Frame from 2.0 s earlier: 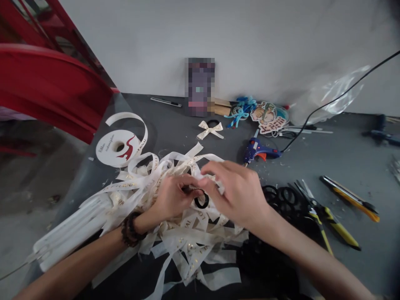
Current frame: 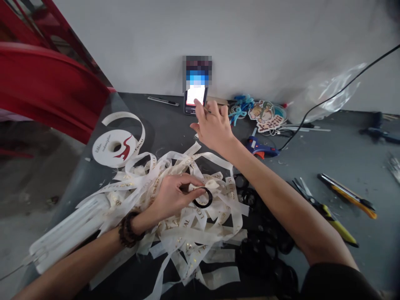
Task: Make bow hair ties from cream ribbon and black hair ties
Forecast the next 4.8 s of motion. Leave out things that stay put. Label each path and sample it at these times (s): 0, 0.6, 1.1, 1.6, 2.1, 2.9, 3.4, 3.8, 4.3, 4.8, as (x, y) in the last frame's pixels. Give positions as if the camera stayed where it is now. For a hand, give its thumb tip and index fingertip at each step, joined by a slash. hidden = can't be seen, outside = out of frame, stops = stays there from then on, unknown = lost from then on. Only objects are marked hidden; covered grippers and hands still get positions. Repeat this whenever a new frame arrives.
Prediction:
black hair tie with cream bow: (202, 195) (200, 197) (201, 197) (200, 198) (201, 192) (201, 196) (201, 197) (201, 197) (201, 197) (199, 179)
left hand: (205, 190)/(204, 188) (200, 189)/(201, 190) (202, 190)/(202, 190) (202, 189)/(201, 189) (202, 188)/(201, 183) (204, 191)/(202, 189) (204, 191)/(201, 192) (204, 191)/(199, 194) (203, 191)/(200, 193) (201, 179)/(194, 175)
right hand: (195, 123)/(194, 107) (201, 184)/(201, 187) (203, 184)/(201, 186) (203, 184)/(199, 186) (206, 180)/(201, 181) (205, 184)/(201, 185) (204, 185)/(199, 185) (204, 185)/(199, 186) (205, 185)/(199, 185) (207, 182)/(207, 170)

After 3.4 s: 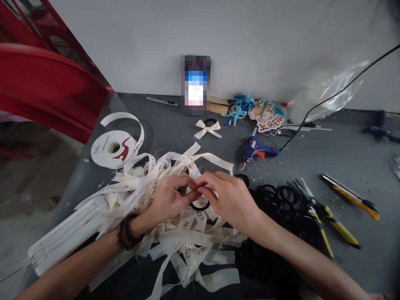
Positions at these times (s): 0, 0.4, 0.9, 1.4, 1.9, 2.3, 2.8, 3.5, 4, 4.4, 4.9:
black hair tie with cream bow: (200, 198) (200, 199) (201, 199) (199, 180) (218, 180) (231, 166) (229, 104) stops
cream ribbon strip with gold lettering: hidden hidden hidden hidden hidden hidden (207, 181) (198, 170) (192, 171) (198, 190) (204, 195)
left hand: (203, 192)/(201, 193) (203, 192)/(198, 195) (202, 193)/(200, 194) (200, 181)/(194, 176) (190, 183)/(198, 179) (192, 184)/(204, 179) (193, 185)/(205, 187) (185, 176)/(189, 163) (174, 177)/(184, 178) (187, 185)/(188, 194) (187, 187)/(183, 200)
right hand: (204, 186)/(199, 187) (204, 186)/(198, 187) (204, 186)/(198, 186) (206, 183)/(207, 170) (225, 175)/(218, 177) (239, 166)/(239, 163) (217, 176)/(217, 179) (211, 170)/(206, 172) (200, 181)/(192, 171) (201, 193)/(201, 190) (218, 193)/(220, 197)

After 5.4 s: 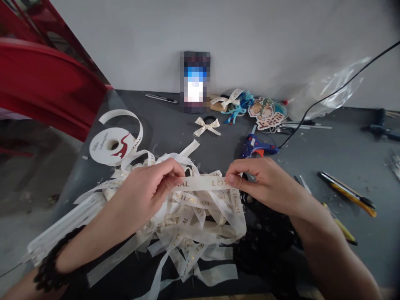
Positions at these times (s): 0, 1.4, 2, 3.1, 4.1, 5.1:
cream ribbon strip with gold lettering: (204, 182) (198, 187) (199, 194) (208, 208) (207, 203) (197, 202)
left hand: (179, 176)/(178, 186) (182, 182)/(179, 190) (193, 193)/(198, 197) (189, 208)/(189, 216) (192, 204)/(189, 212) (186, 201)/(183, 208)
right hand: (225, 177)/(231, 189) (215, 182)/(214, 187) (202, 192)/(204, 199) (196, 125)/(194, 103) (205, 111)/(197, 98) (212, 199)/(205, 206)

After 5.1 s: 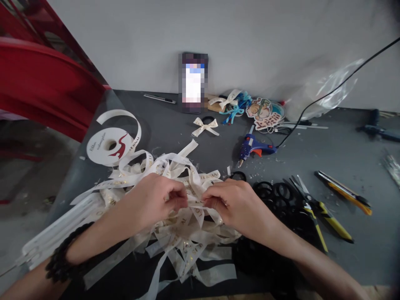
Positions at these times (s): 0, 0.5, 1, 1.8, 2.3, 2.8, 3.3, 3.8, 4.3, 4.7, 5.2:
cream ribbon strip with gold lettering: (195, 202) (193, 199) (195, 195) (188, 192) (197, 189) (204, 204) (201, 209) (201, 206) (203, 206) (200, 203) (198, 200)
left hand: (184, 201)/(181, 208) (169, 198)/(168, 206) (164, 195)/(157, 202) (137, 192)/(132, 203) (165, 180)/(173, 169) (190, 199)/(194, 207) (187, 211)/(185, 217) (183, 209)/(174, 212) (181, 209)/(176, 212) (172, 204)/(170, 213) (157, 199)/(155, 208)
right hand: (210, 198)/(203, 206) (215, 197)/(215, 203) (225, 194)/(225, 201) (232, 191)/(231, 196) (222, 192)/(222, 197) (217, 202)/(216, 213) (217, 204)/(214, 214) (219, 205)/(219, 210) (222, 204)/(223, 206) (221, 199)/(221, 202) (229, 198)/(234, 202)

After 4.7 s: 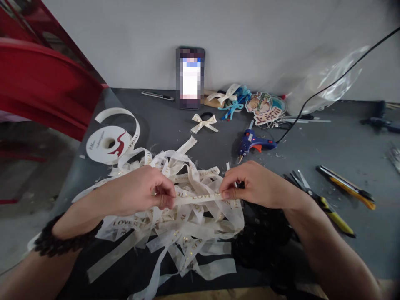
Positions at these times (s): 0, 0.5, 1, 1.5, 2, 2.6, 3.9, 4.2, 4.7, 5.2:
cream ribbon strip with gold lettering: (198, 199) (196, 196) (197, 188) (205, 197) (185, 208) (198, 202) (199, 194) (201, 194) (193, 222) (211, 204)
left hand: (170, 200)/(169, 209) (156, 195)/(153, 204) (156, 191)/(149, 197) (176, 205)/(170, 214) (178, 205)/(172, 214) (175, 199)/(171, 208) (164, 198)/(161, 211) (169, 198)/(169, 206) (182, 234)/(162, 252) (186, 194)/(176, 196)
right hand: (219, 195)/(220, 198) (227, 194)/(232, 198) (235, 187)/(238, 188) (229, 187)/(216, 178) (197, 203)/(191, 210) (221, 201)/(220, 209) (226, 189)/(227, 193) (227, 186)/(228, 190) (218, 193)/(215, 197) (234, 213)/(232, 212)

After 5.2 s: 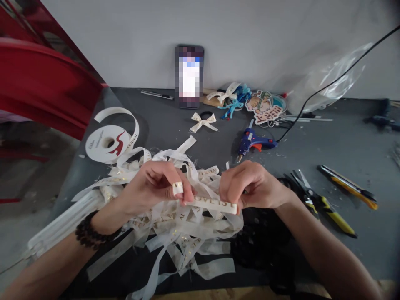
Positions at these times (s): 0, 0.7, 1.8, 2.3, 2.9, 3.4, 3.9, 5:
cream ribbon strip with gold lettering: (208, 203) (200, 194) (202, 192) (206, 199) (202, 194) (200, 196) (202, 197) (202, 192)
left hand: (183, 194)/(173, 196) (194, 197)/(188, 202) (172, 187)/(190, 200) (182, 190)/(192, 204) (200, 195)/(198, 197) (203, 202)/(199, 200) (203, 201)/(199, 194) (197, 194)/(192, 193)
right hand: (232, 213)/(230, 212) (209, 194)/(211, 188) (215, 192)/(214, 195) (215, 204)/(218, 204) (211, 187)/(213, 186) (204, 195)/(211, 193) (204, 190)/(223, 189) (213, 177)/(214, 180)

